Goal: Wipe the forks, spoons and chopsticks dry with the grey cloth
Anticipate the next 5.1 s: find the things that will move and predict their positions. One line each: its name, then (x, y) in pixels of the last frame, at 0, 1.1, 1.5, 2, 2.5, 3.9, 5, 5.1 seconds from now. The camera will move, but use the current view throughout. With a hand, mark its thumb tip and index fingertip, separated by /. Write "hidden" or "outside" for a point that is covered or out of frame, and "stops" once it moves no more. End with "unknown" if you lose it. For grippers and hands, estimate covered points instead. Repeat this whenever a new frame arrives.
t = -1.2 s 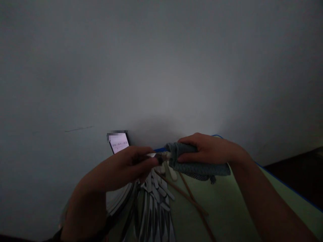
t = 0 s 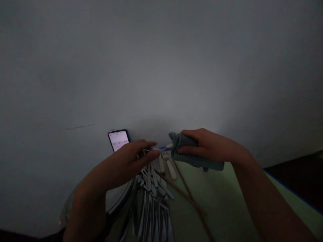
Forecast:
grey cloth: (195, 155) (201, 172) (195, 173) (195, 171) (202, 165) (192, 167) (197, 173) (196, 173)
white-handled fork: (165, 148) (167, 154) (164, 157) (164, 154) (167, 152) (166, 152) (166, 155) (165, 157)
left hand: (157, 154)/(161, 148) (166, 158)/(164, 168) (169, 159)/(172, 166) (163, 157)/(165, 165) (162, 153)/(158, 165) (167, 153)/(161, 170) (165, 156)/(159, 173) (163, 158)/(155, 176)
right hand: (179, 152)/(180, 148) (178, 166)/(187, 168) (174, 164)/(178, 168) (174, 165)/(178, 165) (182, 161)/(186, 161) (175, 164)/(178, 163) (177, 170)/(177, 165) (177, 171)/(179, 166)

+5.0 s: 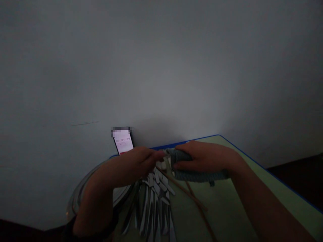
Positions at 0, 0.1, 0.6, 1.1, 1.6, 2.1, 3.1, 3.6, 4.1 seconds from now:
grey cloth: (197, 172) (196, 172) (196, 175) (195, 172) (197, 175) (200, 172) (195, 175) (198, 175) (198, 179)
white-handled fork: (167, 154) (166, 156) (166, 155) (166, 154) (164, 157) (161, 161) (165, 160) stops
left hand: (166, 155)/(160, 171) (164, 156)/(155, 174) (173, 163)/(168, 175) (168, 162)/(168, 175) (172, 166)/(169, 178) (157, 162)/(151, 177) (163, 172)/(164, 172) (168, 171)/(170, 172) (168, 172)/(169, 174)
right hand: (177, 169)/(177, 164) (177, 169)/(179, 165) (177, 168)/(179, 169) (176, 167)/(172, 163) (179, 170)/(179, 170) (181, 168)/(179, 164) (176, 176)/(174, 165) (180, 174)/(176, 168) (182, 176)/(177, 170)

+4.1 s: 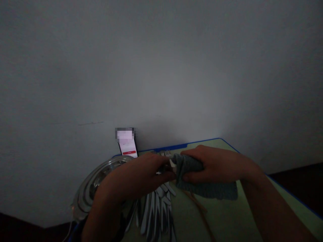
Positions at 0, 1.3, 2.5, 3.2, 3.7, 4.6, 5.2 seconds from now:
grey cloth: (204, 183) (191, 175) (198, 167) (199, 177) (202, 181) (200, 178) (195, 173)
white-handled fork: (172, 163) (166, 154) (170, 152) (165, 156) (167, 161) (166, 156) (162, 150)
left hand: (173, 175)/(174, 177) (169, 155)/(164, 169) (153, 156)/(163, 157) (161, 163)/(163, 172) (165, 167)/(163, 173) (164, 165)/(163, 172) (156, 152)/(157, 158)
right hand: (188, 179)/(182, 173) (176, 168)/(171, 167) (186, 164)/(184, 162) (179, 170)/(178, 170) (180, 172)/(177, 170) (178, 170)/(181, 171) (177, 166)/(179, 164)

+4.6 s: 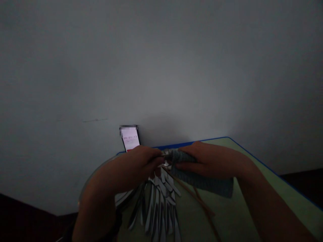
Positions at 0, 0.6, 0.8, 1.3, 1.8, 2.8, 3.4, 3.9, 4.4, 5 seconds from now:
grey cloth: (201, 177) (196, 171) (200, 169) (202, 171) (202, 172) (204, 174) (203, 171) (202, 174) (200, 166) (197, 171)
white-handled fork: (168, 154) (163, 148) (166, 146) (170, 150) (170, 152) (171, 154) (170, 158) (169, 161) (170, 154) (168, 153)
left hand: (165, 163)/(164, 169) (157, 149)/(158, 156) (158, 151)/(161, 148) (173, 156)/(173, 147) (169, 158)/(173, 145) (173, 163)/(174, 151) (166, 165)/(163, 156) (171, 169)/(172, 162) (167, 162)/(166, 156) (172, 158)/(172, 161)
right hand: (178, 168)/(182, 169) (178, 164)/(180, 162) (182, 160)/(182, 160) (181, 158)/(181, 162) (180, 159)/(182, 163) (177, 159)/(185, 165) (184, 163)/(186, 164) (178, 166)/(178, 164) (181, 159)/(181, 156) (177, 161)/(179, 163)

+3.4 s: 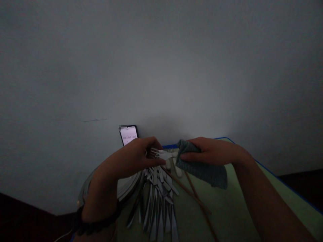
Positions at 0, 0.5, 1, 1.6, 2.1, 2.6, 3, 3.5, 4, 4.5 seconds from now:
grey cloth: (202, 168) (200, 171) (199, 163) (196, 168) (204, 165) (204, 165) (206, 164) (197, 163) (202, 154) (198, 158)
white-handled fork: (169, 155) (168, 158) (169, 151) (167, 150) (174, 151) (175, 147) (175, 152) (173, 145) (173, 142) (168, 144)
left hand: (165, 162)/(162, 154) (170, 166)/(171, 159) (166, 159)/(165, 153) (171, 155)/(171, 158) (167, 149)/(165, 158) (176, 149)/(173, 157) (175, 154)/(173, 158) (172, 147)/(173, 151) (165, 141)/(166, 146) (159, 141)/(159, 146)
right hand: (182, 159)/(185, 161) (177, 163)/(177, 161) (180, 156)/(180, 154) (176, 157)/(178, 160) (184, 159)/(183, 156) (183, 156)/(186, 157) (185, 156)/(187, 158) (181, 156)/(180, 155) (187, 150)/(187, 149) (182, 152)/(182, 152)

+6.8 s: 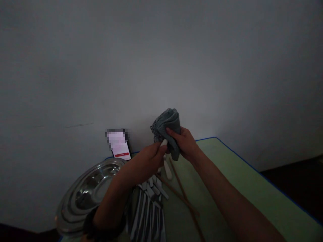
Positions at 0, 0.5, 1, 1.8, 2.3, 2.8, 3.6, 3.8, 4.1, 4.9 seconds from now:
grey cloth: (167, 129) (165, 130) (184, 124) (182, 149) (180, 163) (180, 163) (180, 162) (186, 159) (196, 155) (199, 158)
white-handled fork: (165, 143) (163, 139) (157, 134) (185, 154) (220, 146) (221, 142) (225, 146) stops
white-handled fork: (168, 169) (168, 169) (168, 169) (168, 169) (168, 169) (168, 169) (168, 169) (168, 169) (174, 159) (172, 164)
left hand: (168, 148)/(169, 156) (167, 142)/(166, 153) (158, 144)/(155, 157) (187, 174)/(187, 171) (168, 165)/(171, 162) (166, 169)/(172, 164) (166, 170)/(171, 168) (171, 168)/(168, 164) (169, 165)/(168, 155) (172, 176)/(176, 175)
right hand: (167, 129)/(167, 132) (167, 126)/(165, 131) (183, 120)/(180, 130) (188, 149)/(182, 151) (224, 150)/(220, 146) (222, 144)/(222, 140) (187, 160)/(187, 157) unknown

